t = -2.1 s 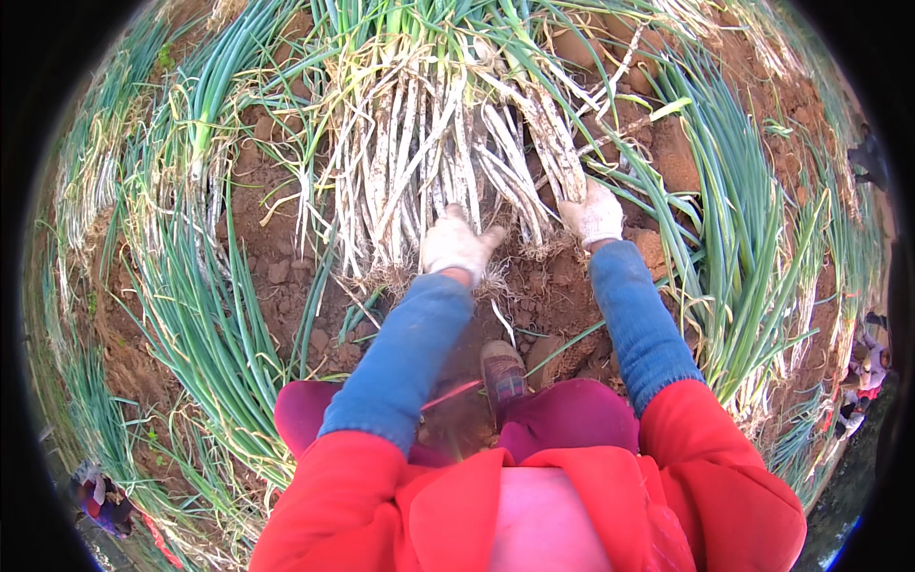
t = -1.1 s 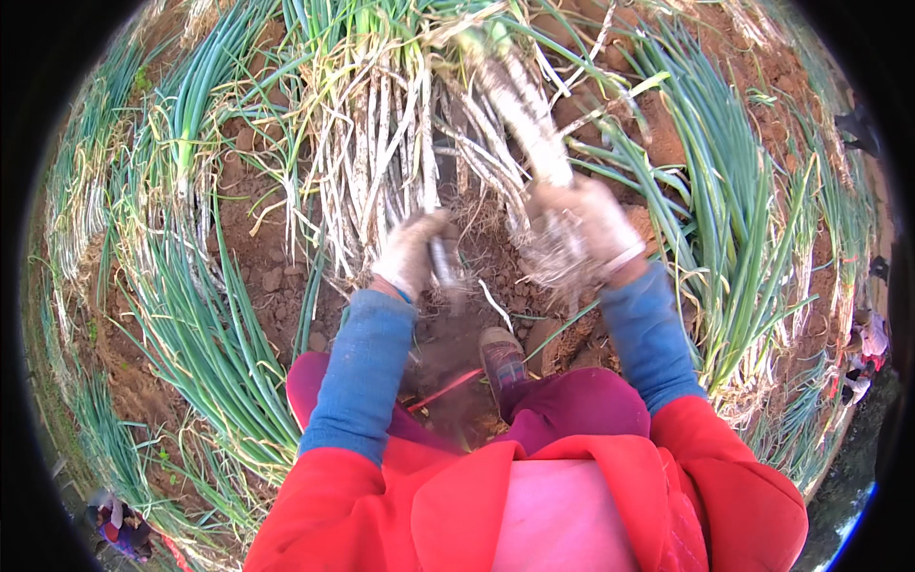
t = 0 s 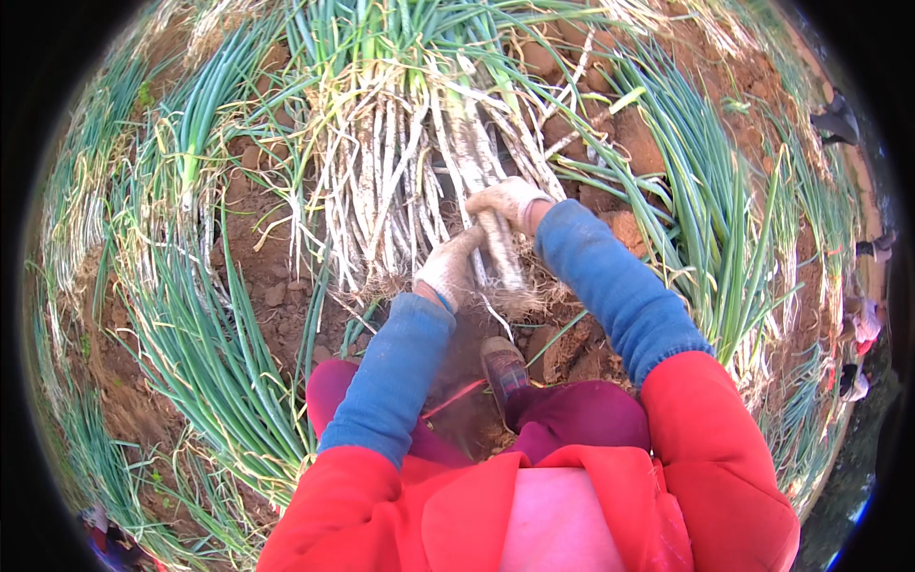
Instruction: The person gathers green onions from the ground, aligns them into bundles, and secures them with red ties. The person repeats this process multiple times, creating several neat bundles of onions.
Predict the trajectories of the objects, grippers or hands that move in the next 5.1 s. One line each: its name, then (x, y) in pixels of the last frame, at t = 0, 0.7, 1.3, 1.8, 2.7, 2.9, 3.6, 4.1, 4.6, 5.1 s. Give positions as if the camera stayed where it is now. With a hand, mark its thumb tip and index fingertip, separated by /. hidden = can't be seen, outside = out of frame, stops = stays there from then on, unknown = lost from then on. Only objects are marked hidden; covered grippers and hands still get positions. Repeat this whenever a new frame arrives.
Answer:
small bunch of green onions: (455, 100) (516, 268) (688, 288) hidden (629, 243) (624, 224) (672, 227) stops
single green onion: hidden (567, 244) (567, 244) (573, 204) (583, 205) (602, 199) stops
left hand: (474, 226)/(489, 231) (437, 204)/(454, 211) (448, 218)/(449, 231) (581, 313)/(580, 292) (621, 277)/(624, 264) (640, 285)/(640, 276) (383, 217)/(365, 224) (433, 217)/(431, 215) (405, 239)/(405, 240) (435, 235)/(421, 231)
right hand: (464, 208)/(471, 204) (669, 417)/(681, 378) (824, 421)/(828, 402) unknown

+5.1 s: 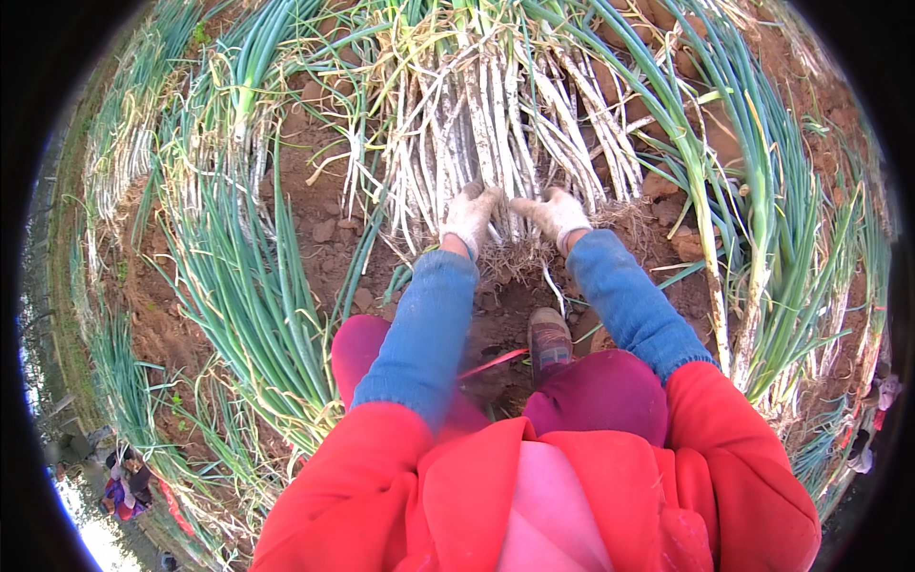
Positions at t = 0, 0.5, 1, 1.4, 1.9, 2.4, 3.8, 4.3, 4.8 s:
single green onion: (503, 93) (557, 63) (513, 67) (554, 34) (619, 153) (723, 190) (716, 181) stops
single green onion: hidden hidden hidden hidden hidden hidden (470, 85) (479, 90) (518, 54)
left hand: (500, 191)/(486, 185) (429, 147)/(437, 157) (545, 240)/(540, 234) (479, 190)/(440, 182) (466, 178)/(454, 179) (401, 175)/(385, 182) (494, 144)/(487, 143) (466, 139)/(452, 137) (446, 128)/(457, 127)
right hand: (514, 207)/(549, 196) (607, 157)/(582, 160) (534, 169)/(548, 182) (675, 221)/(669, 232) (807, 363)/(819, 365) (735, 412)/(741, 413) (536, 220)/(548, 196) (547, 246)/(561, 210) (632, 183)/(619, 196)

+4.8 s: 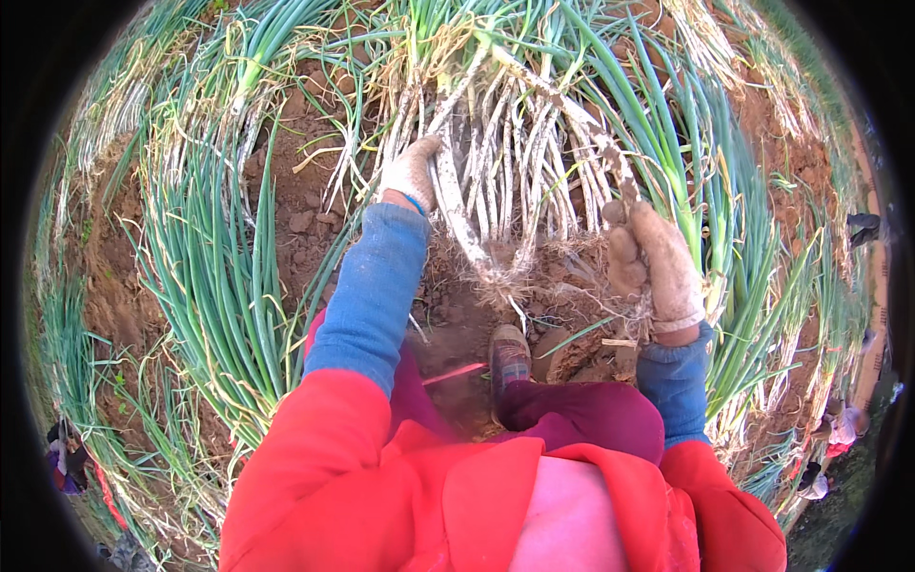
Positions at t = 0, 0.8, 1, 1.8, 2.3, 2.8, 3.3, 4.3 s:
single green onion: (536, 83) (512, 113) (537, 155) (828, 348) hidden hidden hidden hidden
bunch of thin green onions: hidden hidden hidden (426, 87) (425, 103) (388, 86) (372, 103) (372, 103)
left hand: (443, 140)/(452, 141) (469, 168)/(474, 176) (479, 163)/(481, 166) (389, 135)/(374, 138) (407, 166)/(385, 156) (373, 169)/(367, 150) (418, 183)/(404, 178) (452, 172)/(451, 175)
right hand: (615, 210)/(600, 221) (624, 261)/(633, 262) (685, 366)/(695, 361) (719, 522)/(716, 526) (700, 435)/(716, 433) (512, 234)/(512, 215) (428, 223)/(450, 202) (480, 208)/(475, 199)

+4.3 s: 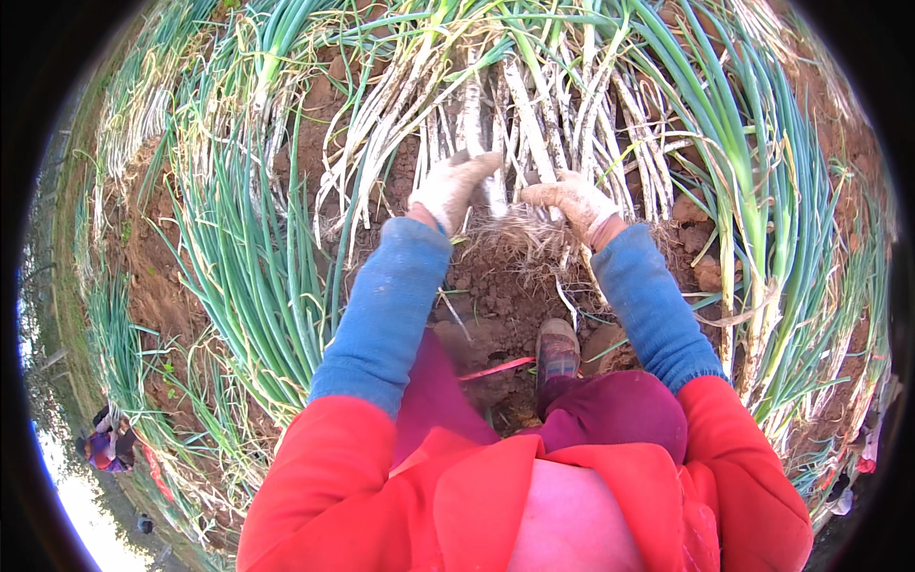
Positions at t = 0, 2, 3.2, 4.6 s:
bunch of thin green onions: (400, 86) (400, 86) (394, 105) (397, 101)
left hand: (493, 156)/(493, 158) (477, 153)/(479, 160) (385, 188)/(377, 198) (508, 189)/(492, 191)
right hand: (527, 195)/(521, 184) (549, 166)/(531, 172) (527, 173)/(521, 174) (560, 178)/(542, 172)

